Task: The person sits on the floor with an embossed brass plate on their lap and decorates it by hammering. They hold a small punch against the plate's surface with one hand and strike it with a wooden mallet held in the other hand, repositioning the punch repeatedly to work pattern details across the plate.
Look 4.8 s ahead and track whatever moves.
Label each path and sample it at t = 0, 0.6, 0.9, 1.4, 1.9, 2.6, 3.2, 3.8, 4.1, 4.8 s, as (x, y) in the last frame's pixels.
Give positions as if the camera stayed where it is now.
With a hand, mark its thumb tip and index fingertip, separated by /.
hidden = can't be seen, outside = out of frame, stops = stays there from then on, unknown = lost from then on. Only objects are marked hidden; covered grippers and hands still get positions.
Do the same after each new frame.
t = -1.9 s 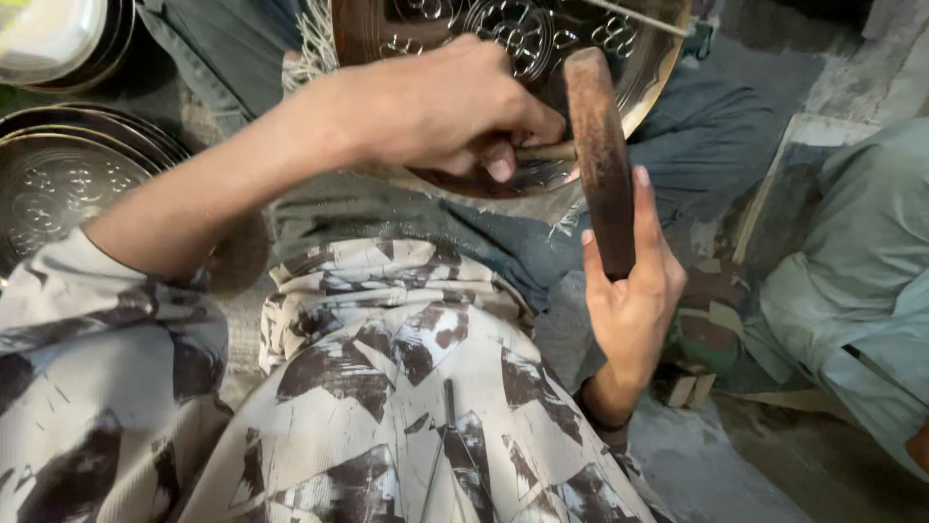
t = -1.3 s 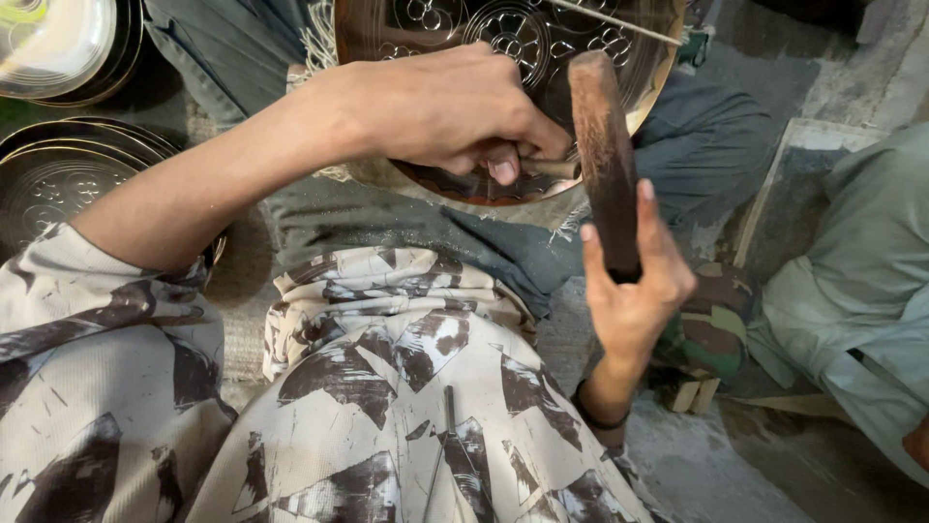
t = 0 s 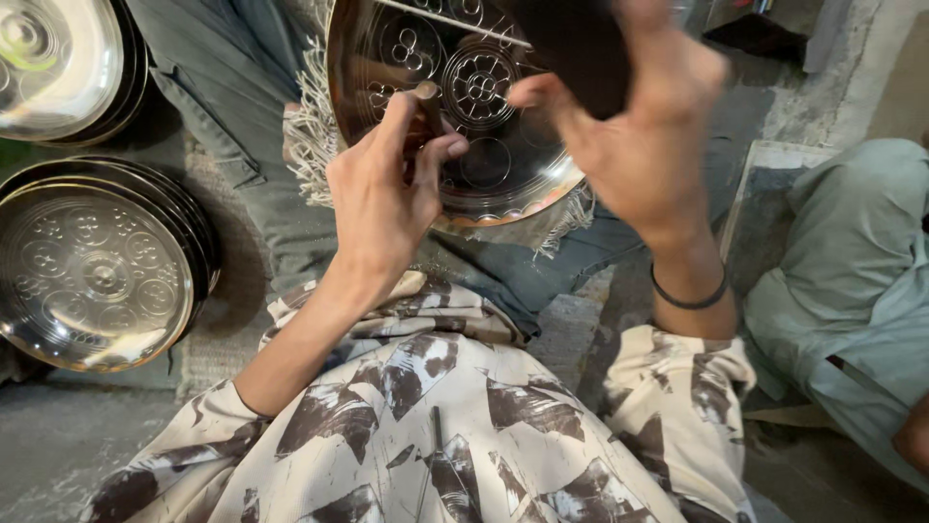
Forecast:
wooden mallet stick: (573, 36) (592, 35) (502, 64) (575, 155) (684, 193) (659, 166) (560, 117) (693, 142) (707, 154) (634, 141)
small metal punch: (428, 108) (453, 111) (481, 121) (524, 157) (533, 183) (529, 175) (501, 125) (470, 89) (481, 117) (511, 151)
left hand: (443, 135)/(426, 104) (441, 140)/(452, 110) (461, 149)/(488, 117) (485, 174)/(506, 146) (501, 193)/(528, 176) (495, 183)/(545, 161) (446, 168)/(495, 125) (469, 134)/(476, 88) (468, 152)/(491, 101) (460, 168)/(491, 143)
right hand: (515, 89)/outside (550, 103)/(569, 32) (568, 134)/(560, 42) (582, 216)/(635, 154) (592, 240)/(679, 222) (590, 239)/(667, 206) (589, 179)/(626, 114) (616, 216)/(709, 174) (601, 228)/(690, 190) (568, 217)/(633, 170)

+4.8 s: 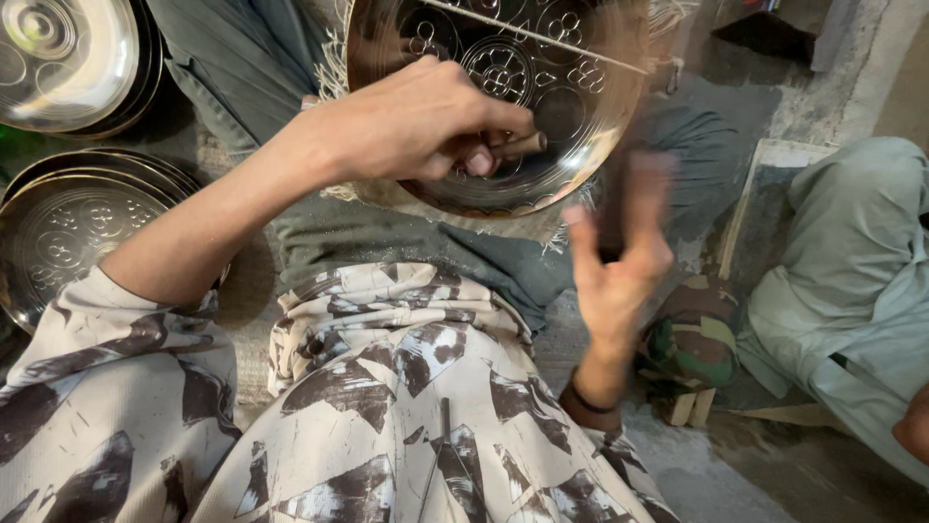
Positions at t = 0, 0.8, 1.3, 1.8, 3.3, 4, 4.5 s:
wooden mallet stick: (639, 138) (529, 73) (473, 44) (484, 19) (474, 64) (663, 159) (597, 173)
small metal punch: (515, 147) (483, 102) (436, 97) (420, 98) (446, 110) (536, 161) (529, 175)
left hand: (464, 163)/(495, 138) (446, 132)/(473, 107) (431, 122)/(431, 100) (439, 120)/(424, 94) (453, 129)/(445, 107) (486, 166)/(520, 153) (498, 183)/(521, 166)
right hand: (571, 213)/(637, 167) (585, 139)/(585, 57) (562, 101)/(532, 13) (571, 98)/outside (578, 114)/(513, 15) (581, 219)/(649, 180) (578, 222)/(645, 191)

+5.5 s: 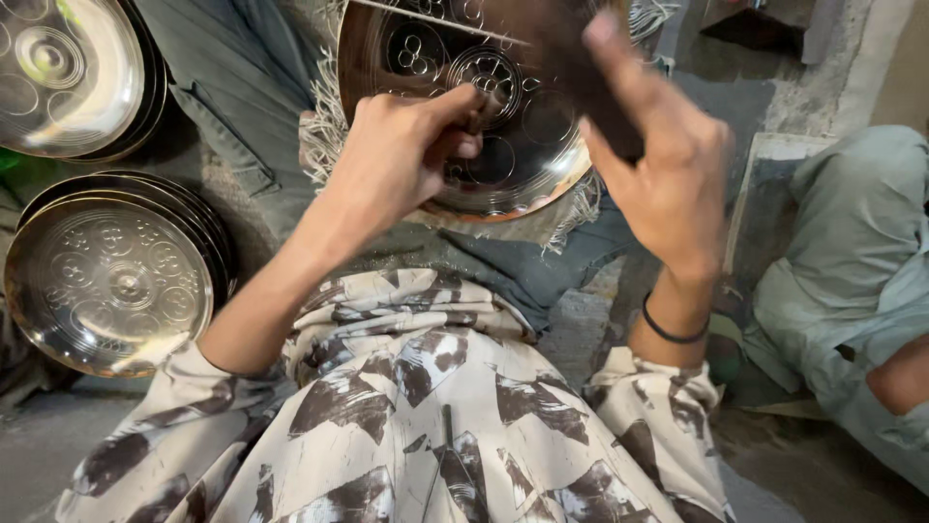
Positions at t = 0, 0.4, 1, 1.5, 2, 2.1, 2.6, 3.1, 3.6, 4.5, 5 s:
wooden mallet stick: (573, 58) (462, 72) (499, 40) (437, 82) (512, 63) (499, 88) (631, 141) (600, 170) (606, 76) (443, 65) (450, 28)
small metal punch: (479, 116) (437, 113) (424, 105) (435, 123) (464, 112) (468, 123) (531, 148) (529, 166) (502, 131) (433, 115) (432, 98)
left hand: (445, 141)/(476, 114) (426, 140)/(436, 101) (428, 132)/(419, 104) (441, 134)/(434, 120) (448, 143)/(463, 118) (449, 144)/(468, 118) (494, 166)/(524, 141) (488, 172)/(533, 158) (471, 146)/(494, 125) (424, 136)/(431, 112) (435, 125)/(423, 109)
right hand: (586, 143)/(596, 56) (559, 118)/(514, 29) (534, 108)/(528, 5) (534, 101)/(474, 16) (580, 129)/(544, 36) (580, 146)/(557, 61) (569, 219)/(647, 168) (574, 221)/(644, 186) (582, 155)/(605, 93) (546, 116)/(507, 31) (566, 75)/(540, 8)

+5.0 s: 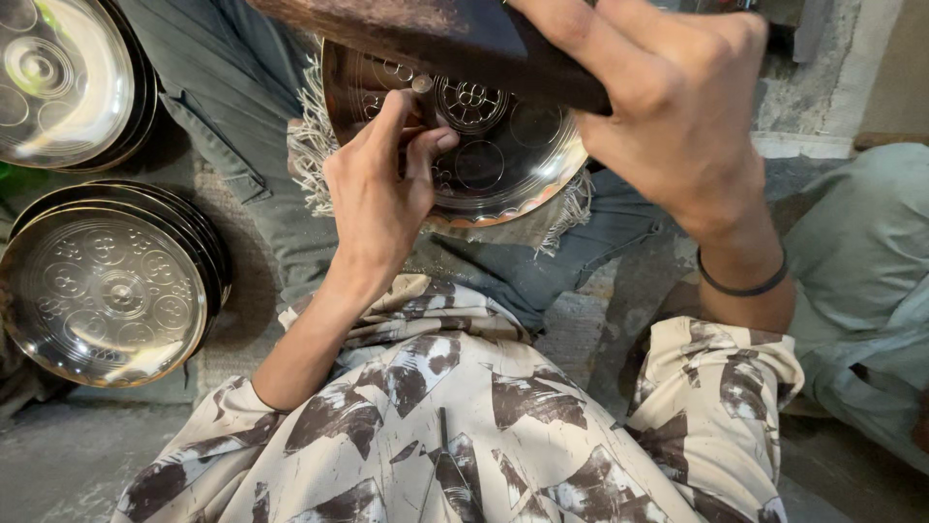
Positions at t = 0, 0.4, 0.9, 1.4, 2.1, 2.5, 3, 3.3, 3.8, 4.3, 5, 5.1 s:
wooden mallet stick: (443, 32) (493, 28) (518, 48) (669, 63) (631, 41) (621, 25) (643, 27) (648, 23) (660, 26) (702, 64) (664, 83) (701, 69)
small metal punch: (427, 102) (427, 103) (459, 107) (472, 119) (431, 111) (357, 68) (395, 81) (396, 76) (418, 73) (457, 86) (536, 89) (538, 94)
left hand: (430, 128)/(418, 113) (432, 131)/(423, 108) (430, 138)/(456, 108) (443, 142)/(472, 115) (432, 120)/(439, 107) (378, 74)/(377, 50) (401, 87)/(404, 69) (408, 87)/(407, 71) (428, 77)/(430, 63) (461, 108)/(458, 80) (502, 120)/(531, 82) (501, 122)/(531, 82)
right hand: (560, 77)/(532, 10) (524, 100)/outside (587, 117)/(537, 40) (590, 115)/(683, 42) (562, 116)/(642, 72) (539, 95)/(623, 69) (548, 96)/(635, 50) (549, 101)/(632, 54) (575, 95)/(625, 56) (609, 139)/(689, 94) (611, 183)/(716, 117) (626, 154)/(729, 98)

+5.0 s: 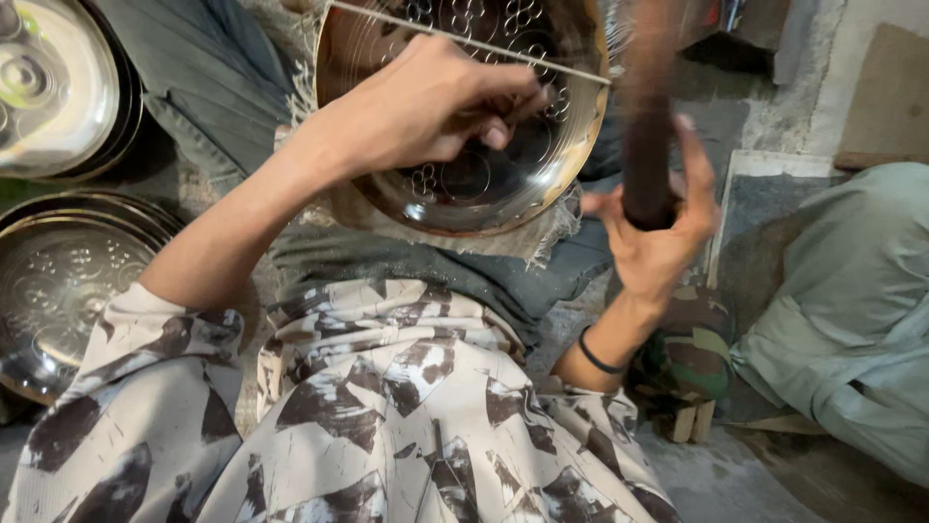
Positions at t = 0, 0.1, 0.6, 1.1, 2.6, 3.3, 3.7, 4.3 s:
wooden mallet stick: (649, 105) (684, 91) (569, 84) (578, 74) (686, 85) (700, 177) (645, 205) (561, 136)
small metal punch: (525, 108) (528, 113) (522, 119) (515, 114) (410, 22) (526, 170) (521, 194) (497, 149)
left hand: (493, 137)/(521, 101) (492, 140)/(521, 102) (487, 143)/(503, 112) (470, 140)/(517, 104) (410, 33)/(422, 18) (477, 186)/(514, 165) (483, 195)/(523, 183) (445, 165)/(508, 126)
right hand: (600, 200)/(700, 138) (614, 172)/(712, 119) (593, 153)/(641, 78) (588, 132)/(625, 54) (601, 136)/(718, 108) (607, 206)/(658, 179) (613, 220)/(649, 205) (596, 182)/(596, 113)

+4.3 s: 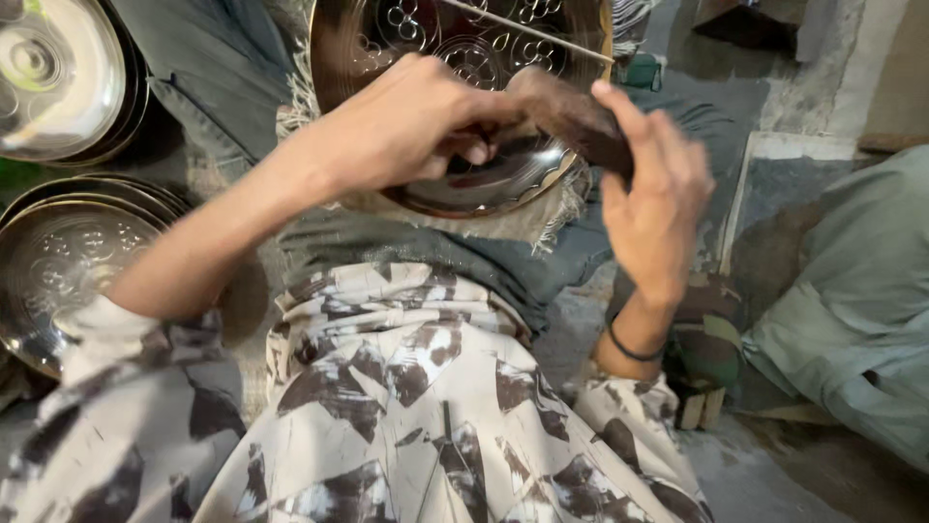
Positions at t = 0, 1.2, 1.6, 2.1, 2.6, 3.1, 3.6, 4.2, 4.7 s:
wooden mallet stick: (573, 119) (500, 26) (531, 68) (650, 175) (691, 203) (662, 214) (627, 205) (644, 143) (491, 59)
small metal punch: (508, 132) (439, 102) (466, 108) (529, 158) (530, 152) (530, 182) (524, 181) (520, 135) (457, 109)
left hand: (455, 150)/(519, 109) (446, 129)/(437, 101) (458, 135)/(471, 106) (487, 163)/(533, 146) (482, 163)/(531, 150) (485, 174)/(555, 173) (490, 182)/(535, 174) (444, 157)/(518, 120) (422, 145)/(459, 98)
right hand: (609, 167)/(611, 95) (632, 50)/outside (638, 113)/(594, 35) (615, 202)/(663, 153) (628, 178)/(718, 177) (572, 235)/(633, 213) (572, 243)/(653, 222) (606, 195)/(661, 131) (610, 130)/(563, 53)

